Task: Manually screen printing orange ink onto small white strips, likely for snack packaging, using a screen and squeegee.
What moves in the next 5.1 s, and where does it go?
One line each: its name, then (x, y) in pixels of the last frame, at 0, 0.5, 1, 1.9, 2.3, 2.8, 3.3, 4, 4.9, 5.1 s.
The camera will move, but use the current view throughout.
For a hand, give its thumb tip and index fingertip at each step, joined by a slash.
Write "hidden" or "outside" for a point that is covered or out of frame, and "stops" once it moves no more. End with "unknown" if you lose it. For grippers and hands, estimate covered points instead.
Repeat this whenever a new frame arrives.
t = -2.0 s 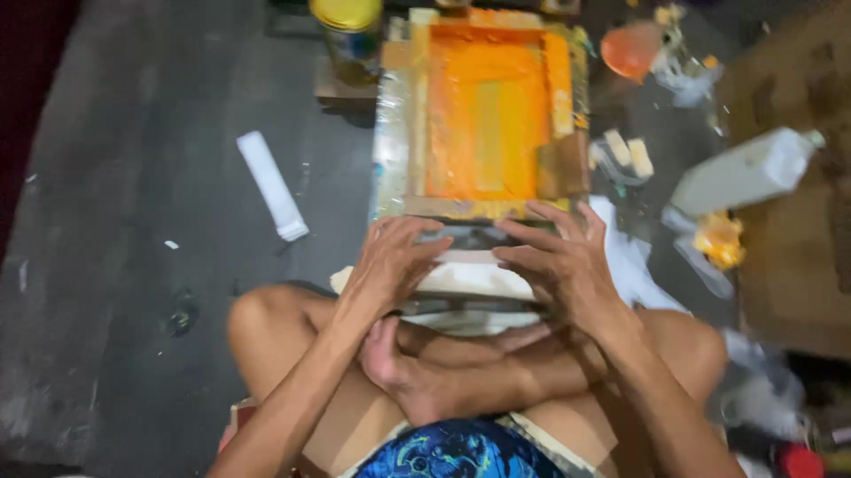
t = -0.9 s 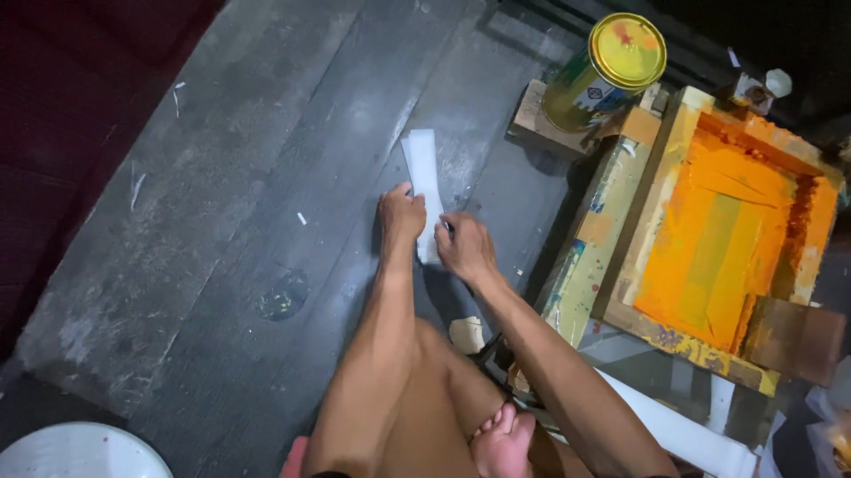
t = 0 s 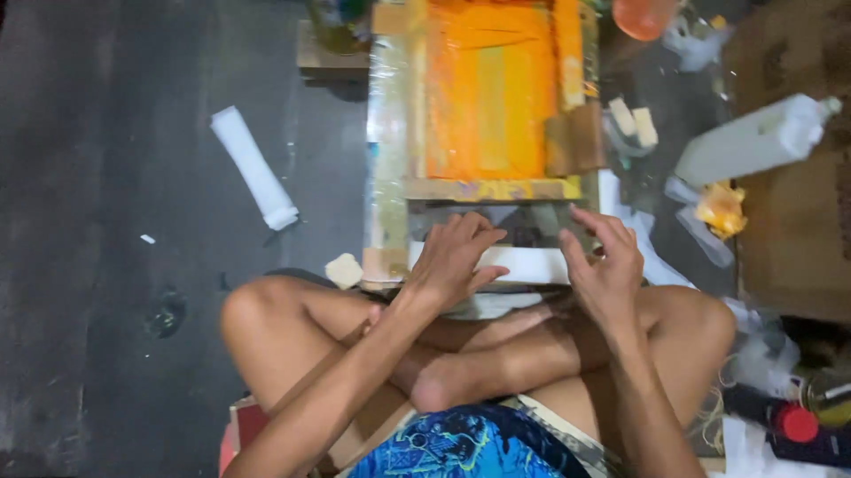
wooden printing screen with orange ink: (495, 88) (495, 88) (495, 88) (517, 78) (536, 38) (541, 30) (541, 29) (539, 41) (530, 100) (530, 100)
single translucent white strip: hidden (546, 269) (586, 255) (540, 221) (518, 177) (507, 160) (501, 157) (504, 162) hidden hidden
left hand: (500, 272)/(503, 238) (532, 292)/(540, 258) (550, 288)/(549, 238) (454, 184)/(425, 156) (465, 111)/(425, 78) (465, 94)/(418, 66) (464, 95)/(419, 66) (463, 112)/(421, 79) (475, 208)/(453, 183) (573, 274)/(570, 224)
right hand: (566, 235)/(572, 211) (584, 263)/(593, 267) (672, 240)/(664, 233) (605, 246)/(596, 224) (546, 239)/(542, 220) (476, 216)/(496, 184) (474, 210)/(491, 176) (489, 225)/(502, 190) (542, 282)/(542, 249) (602, 249)/(610, 224)

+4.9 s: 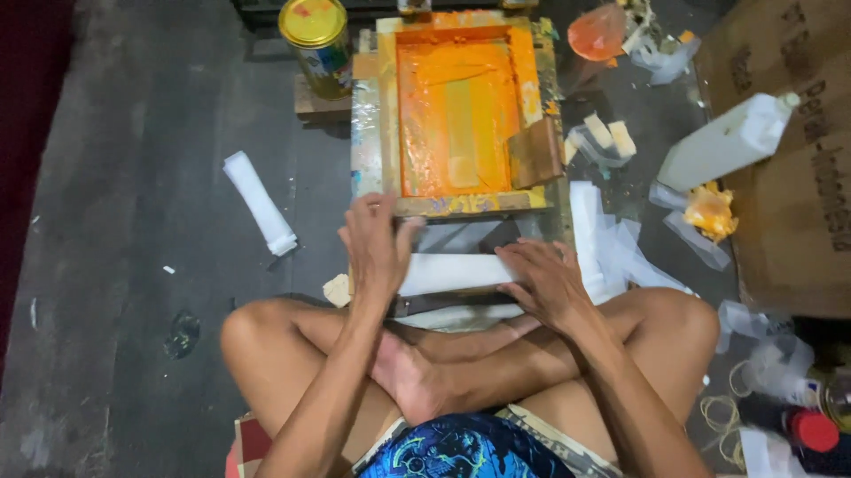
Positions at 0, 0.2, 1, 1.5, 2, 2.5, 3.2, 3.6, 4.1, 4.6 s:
thick stack of white strips: (468, 272) (468, 272) (472, 272) (483, 276) (502, 278) (502, 278) (480, 277) (480, 279) (481, 272) (480, 280)
left hand: (424, 222)/(402, 200) (515, 275)/(507, 228) (471, 302)/(476, 254) (464, 299)/(464, 262) (552, 293)/(551, 243) (530, 301)/(529, 247) (437, 285)/(455, 260) (432, 289)/(431, 279) (428, 285)/(440, 273) (431, 308)/(432, 281)
right hand: (501, 289)/(501, 257) (547, 250)/(552, 226) (521, 300)/(523, 251) (522, 297)/(521, 255) (669, 246)/(629, 225) (669, 253)/(631, 230) (536, 281)/(508, 259) (538, 289)/(540, 283) (540, 281)/(527, 263) (528, 303)/(534, 279)

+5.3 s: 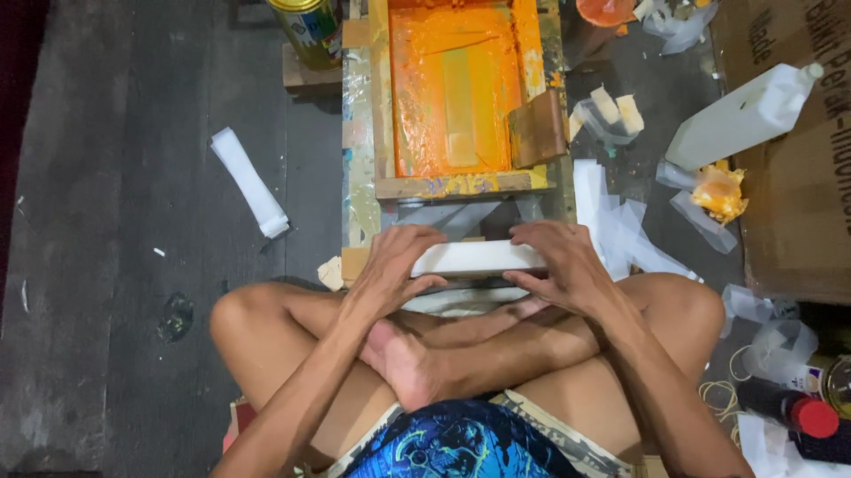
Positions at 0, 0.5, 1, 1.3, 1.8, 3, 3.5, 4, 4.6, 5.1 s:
wooden squeegee: (536, 130) (517, 118) (446, 50) (448, 139) (449, 78) (445, 28) (455, 158) (443, 29) (450, 141) (442, 47)
left hand: (446, 282)/(448, 242) (392, 115)/(371, 108) (382, 74)/(366, 78) (384, 86)/(368, 89) (378, 70)/(370, 74) (379, 87)/(367, 87) (384, 105)/(372, 104) (380, 88)/(369, 87) (380, 99)/(362, 98) (378, 89)/(365, 89)
right hand: (507, 275)/(512, 241) (513, 134)/(533, 116) (455, 60)/(443, 42) (468, 149)/(445, 128) (462, 92)/(454, 80) (454, 39)/(446, 23) (477, 166)/(456, 149) (453, 43)/(448, 22) (468, 151)/(453, 126) (445, 63)/(445, 39)

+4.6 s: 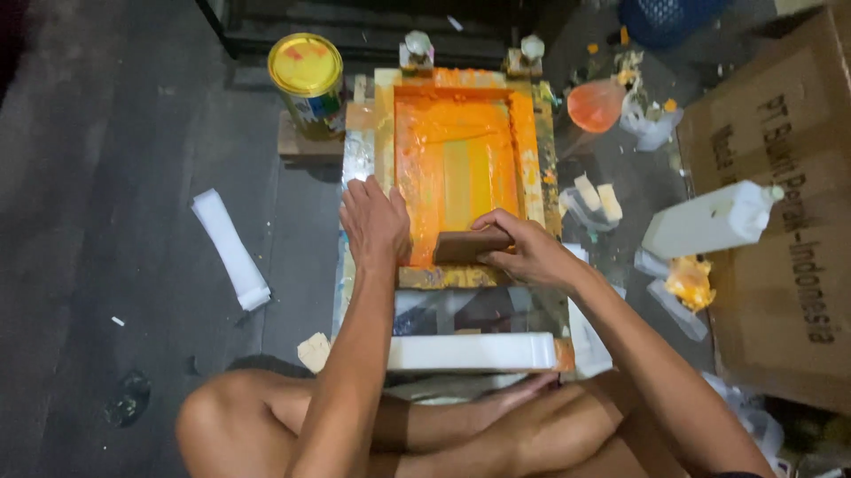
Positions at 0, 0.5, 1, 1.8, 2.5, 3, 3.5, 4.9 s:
wooden squeegee: (471, 246) (464, 147) (473, 260) (471, 239) (470, 125) (473, 261) (467, 125) (463, 222)
right hand: (489, 257)/(475, 231) (466, 162)/(468, 140) (493, 271)/(479, 245) (488, 254)/(477, 227) (475, 138)/(477, 116) (493, 275)/(481, 250) (474, 140)/(478, 114) (480, 234)/(473, 217)

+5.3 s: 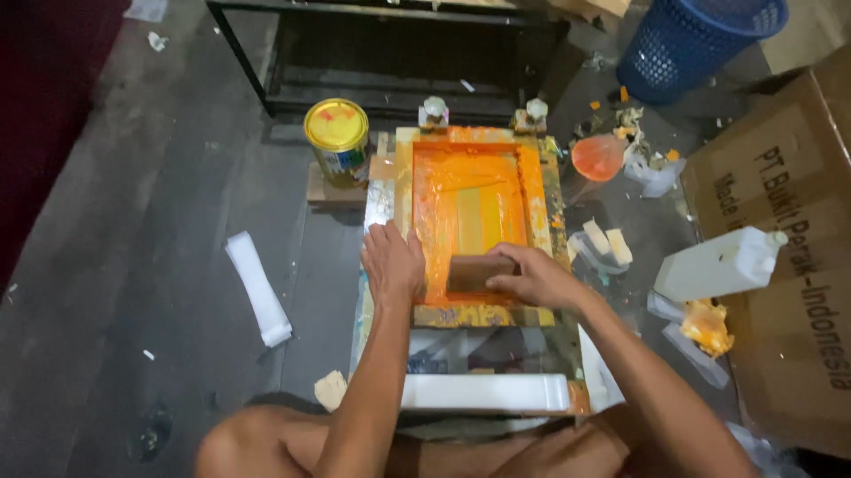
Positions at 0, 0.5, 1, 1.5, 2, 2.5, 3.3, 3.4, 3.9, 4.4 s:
wooden squeegee: (480, 272) (479, 216) (484, 274) (478, 198) (484, 287) (475, 186) (476, 219) (477, 183) (483, 291) (474, 198)
right hand: (493, 283)/(485, 270) (487, 230)/(481, 209) (494, 288)/(485, 272) (484, 217)/(482, 195) (496, 299)/(487, 283) (480, 201)/(479, 182) (486, 239)/(481, 218) (487, 197)/(485, 178) (499, 299)/(485, 282) (482, 217)/(481, 195)

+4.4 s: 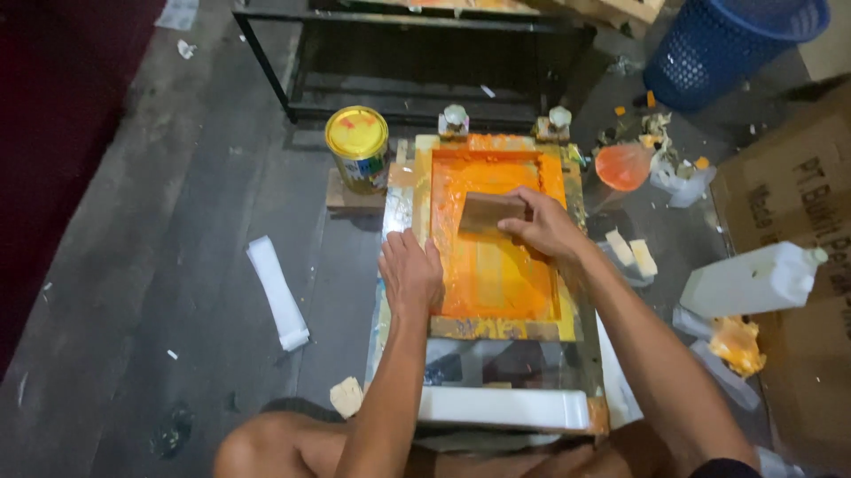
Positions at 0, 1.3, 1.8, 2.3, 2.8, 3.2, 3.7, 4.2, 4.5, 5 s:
wooden squeegee: (492, 214) (499, 248) (492, 270) (500, 249) (491, 254) (491, 221) (495, 299) (490, 211) (495, 306) (488, 199)
right hand: (501, 233)/(500, 211) (504, 262)/(508, 245) (502, 280)/(497, 254) (503, 264)/(510, 244) (502, 266)/(499, 242) (494, 238)/(495, 216) (510, 308)/(501, 283) (496, 225)/(493, 206) (509, 317)/(498, 296) (493, 218)/(492, 198)

